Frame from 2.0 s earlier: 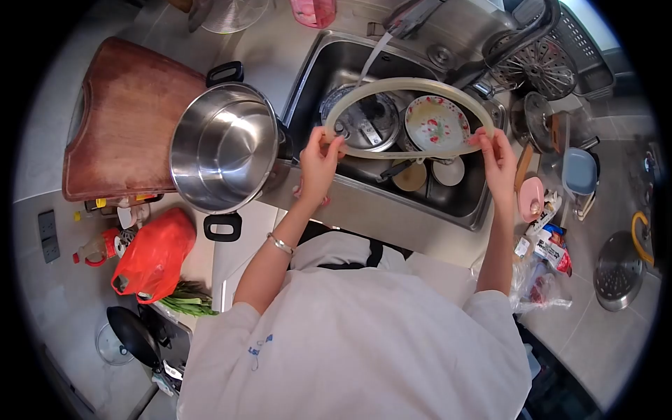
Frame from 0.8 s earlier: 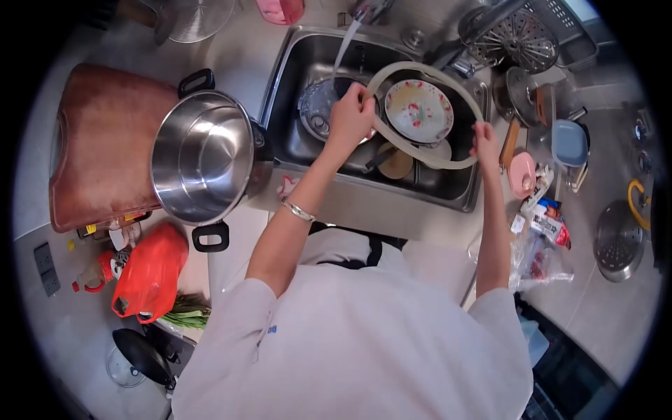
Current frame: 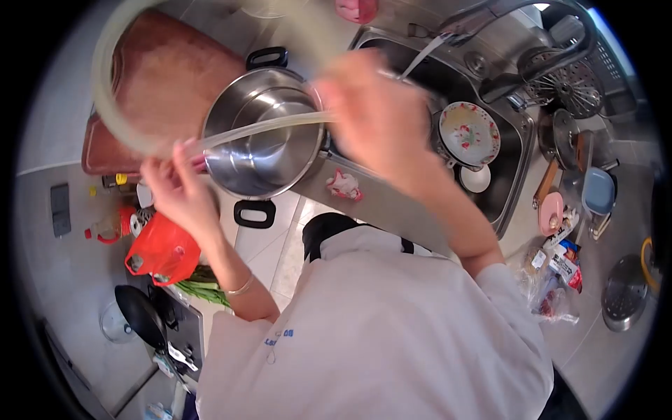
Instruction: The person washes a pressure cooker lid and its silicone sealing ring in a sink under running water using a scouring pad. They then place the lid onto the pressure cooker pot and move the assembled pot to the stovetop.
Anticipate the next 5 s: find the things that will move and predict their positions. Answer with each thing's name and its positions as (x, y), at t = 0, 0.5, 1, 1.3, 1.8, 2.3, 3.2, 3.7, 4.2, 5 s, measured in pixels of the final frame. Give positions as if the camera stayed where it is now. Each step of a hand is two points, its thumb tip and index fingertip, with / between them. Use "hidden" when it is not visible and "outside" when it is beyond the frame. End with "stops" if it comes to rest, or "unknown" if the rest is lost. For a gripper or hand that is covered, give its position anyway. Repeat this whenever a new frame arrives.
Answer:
translucent silicone sealing ring: (215, 68) (252, 117) stops
dark scouring pad: (407, 97) (407, 97) (391, 91) (367, 105) (365, 93) (362, 112) (361, 101) (355, 96) (385, 87) (363, 106)
left hand: (174, 146)/(170, 141) (222, 147)/(215, 143) (373, 124)/(350, 131) (353, 123)/(352, 136) (350, 122)/(356, 126) (350, 123)/(355, 128) (356, 135)/(357, 144) (368, 144)/(361, 144) (358, 130)/(351, 136) (352, 126)/(352, 128)
right hand: (317, 100)/(325, 74) (374, 134)/(377, 129) (383, 104)/(389, 95) (363, 118)/(364, 112) (360, 108)/(361, 104) (358, 122)/(359, 117) (361, 109)/(359, 107) (358, 107)/(354, 104) (381, 96)/(381, 89) (370, 118)/(362, 112)

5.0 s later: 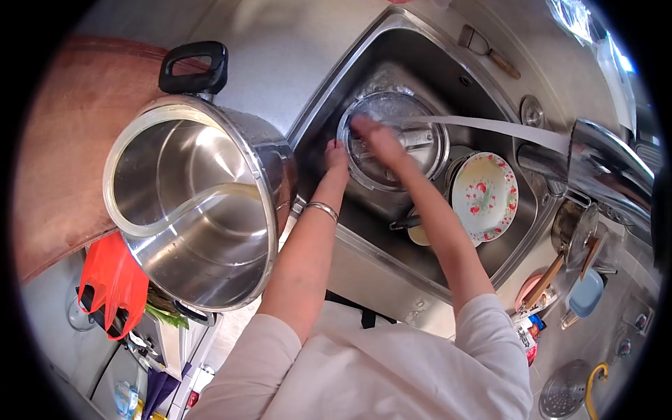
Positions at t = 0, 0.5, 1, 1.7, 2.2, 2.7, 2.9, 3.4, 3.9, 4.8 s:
dark scouring pad: (359, 124) (366, 126) (406, 105) (363, 116) (387, 112) (362, 127) (376, 131) (409, 108) (391, 104) (387, 122)
left hand: (339, 137)/(338, 137) (349, 158)/(349, 160) (358, 168)/(358, 169) (363, 177)/(363, 172) (352, 140)/(332, 127) (364, 181)/(359, 176) (365, 182)/(360, 183) (351, 167)/(344, 160) (349, 162)/(343, 156) (343, 140)/(346, 145)
right hand: (366, 136)/(357, 125) (371, 140)/(359, 126) (395, 129)/(399, 108) (356, 136)/(358, 115) (379, 132)/(379, 107) (366, 148)/(354, 131) (363, 147)/(354, 131) (395, 123)/(407, 102) (378, 120)/(383, 98) (394, 142)/(391, 123)

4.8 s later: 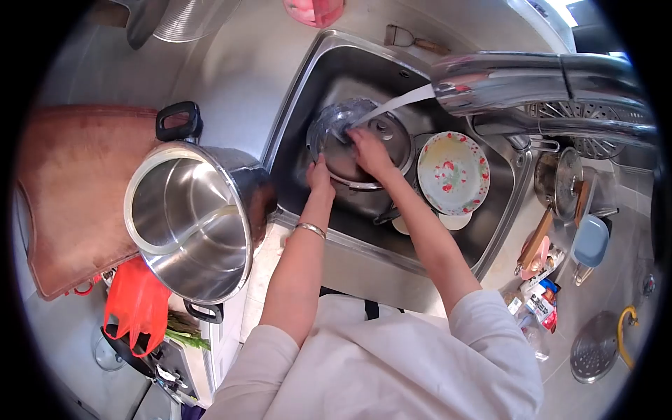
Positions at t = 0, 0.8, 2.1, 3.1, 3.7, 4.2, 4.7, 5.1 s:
steel pressure cooker lid with black handle: (360, 144) (342, 127) stops
dark scouring pad: (345, 130) (357, 129) (350, 112) (349, 130) (373, 141) (371, 117) (373, 135) (372, 149)
left hand: (315, 155)/(320, 160) (311, 129)/(304, 124) (310, 131)/(304, 128) (312, 126)/(305, 119) stops
right hand: (356, 146)/(349, 130) (353, 137)/(356, 125) (349, 123)/(347, 114) (349, 136)/(347, 127) (370, 147)/(371, 140) (373, 130)/(371, 122) (373, 147)/(371, 139) (369, 158)/(368, 153)

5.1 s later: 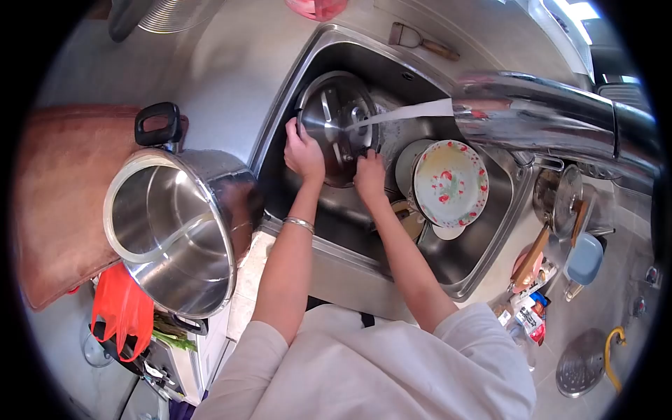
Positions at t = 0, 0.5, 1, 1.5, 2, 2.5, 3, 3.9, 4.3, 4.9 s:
steel pressure cooker lid with black handle: (338, 127) (340, 127) (339, 124) (336, 124) (337, 124) (343, 125) (340, 142) (372, 158) (375, 168) (368, 165)
dark scouring pad: (368, 153) (369, 109) (369, 113) (357, 113) (372, 131) (395, 136) hidden hidden hidden hidden
left hand: (300, 126)/(296, 119) (304, 121)/(299, 114) (305, 118)/(299, 112) (304, 121)/(298, 114) (305, 121)/(299, 115) (313, 116)/(310, 123) (269, 156)/(281, 156) (302, 148)/(311, 141) (311, 158)/(321, 160) (301, 165)/(304, 169)
right hand: (364, 162)/(363, 157) (372, 120)/(374, 113) (368, 117)/(371, 112) (355, 115)/(360, 109) (366, 133)/(370, 128) (385, 141)/(397, 129) (416, 139)/(403, 134) (448, 172)/(443, 164) (448, 172)/(434, 169) (574, 152)/(564, 140)

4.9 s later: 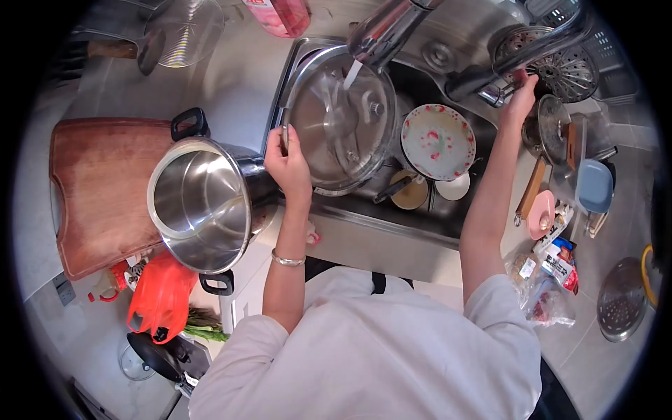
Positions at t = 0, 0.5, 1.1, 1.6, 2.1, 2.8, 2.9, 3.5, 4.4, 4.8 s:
steel pressure cooker lid with black handle: (338, 120) (360, 135) (373, 184) (365, 196) (353, 159) (351, 168) (350, 170) (342, 182) (324, 194) (349, 178)
left hand: (290, 128)/(294, 132) (314, 153)/(317, 129) (367, 190)/(378, 182) (372, 237)/(385, 223) (337, 196)/(339, 176) (346, 207)/(349, 186) (342, 206)/(346, 183) (338, 223)/(343, 197) (310, 229)/(317, 199) (139, 214)/(124, 211)
right hand: (529, 72)/(522, 69) (432, 114)/(413, 111) (370, 144)/(368, 135) (357, 165)/(367, 138) (360, 145)/(382, 111) (356, 138)/(384, 124) (359, 136)/(386, 123) (363, 179)/(360, 139) (341, 172)/(341, 140) (365, 155)/(374, 130)

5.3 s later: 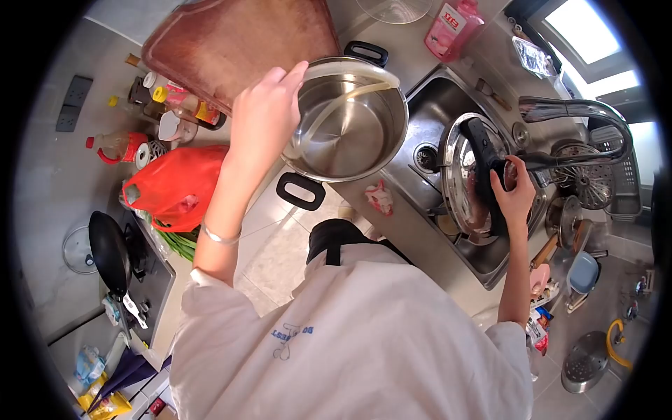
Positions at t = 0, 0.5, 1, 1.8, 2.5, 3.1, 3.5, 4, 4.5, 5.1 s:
translucent silicone sealing ring: (341, 97) (347, 116) (343, 116) hidden hidden hidden hidden hidden hidden hidden
steel pressure cooker lid with black handle: (478, 178) (471, 179) (464, 175) (326, 117) (299, 119) (317, 128) (312, 128) (315, 140) (322, 138) (342, 118)
steel pressure cooker pot: (342, 119) (342, 119) (342, 119) (342, 119) (342, 119) (342, 119) (335, 121) (338, 127) (338, 127) (358, 110)
left hand: (296, 89)/(305, 68) (320, 130)/(319, 127) (337, 133)/(332, 117) (259, 161)/(288, 171) (293, 169)/(298, 174) (291, 190)/(304, 193) (272, 195)/(295, 199) (290, 190)/(302, 198) (301, 186)/(300, 202) (298, 180)/(298, 196)
right hand: (495, 171)/(509, 158) (485, 171)/(499, 157) (478, 168)/(492, 152) (336, 107)/(338, 73) (305, 105)/(314, 71) (312, 127)/(313, 80) (323, 122)/(298, 92) (336, 126)/(294, 107) (326, 122)/(294, 99) (366, 37)/(361, 48)

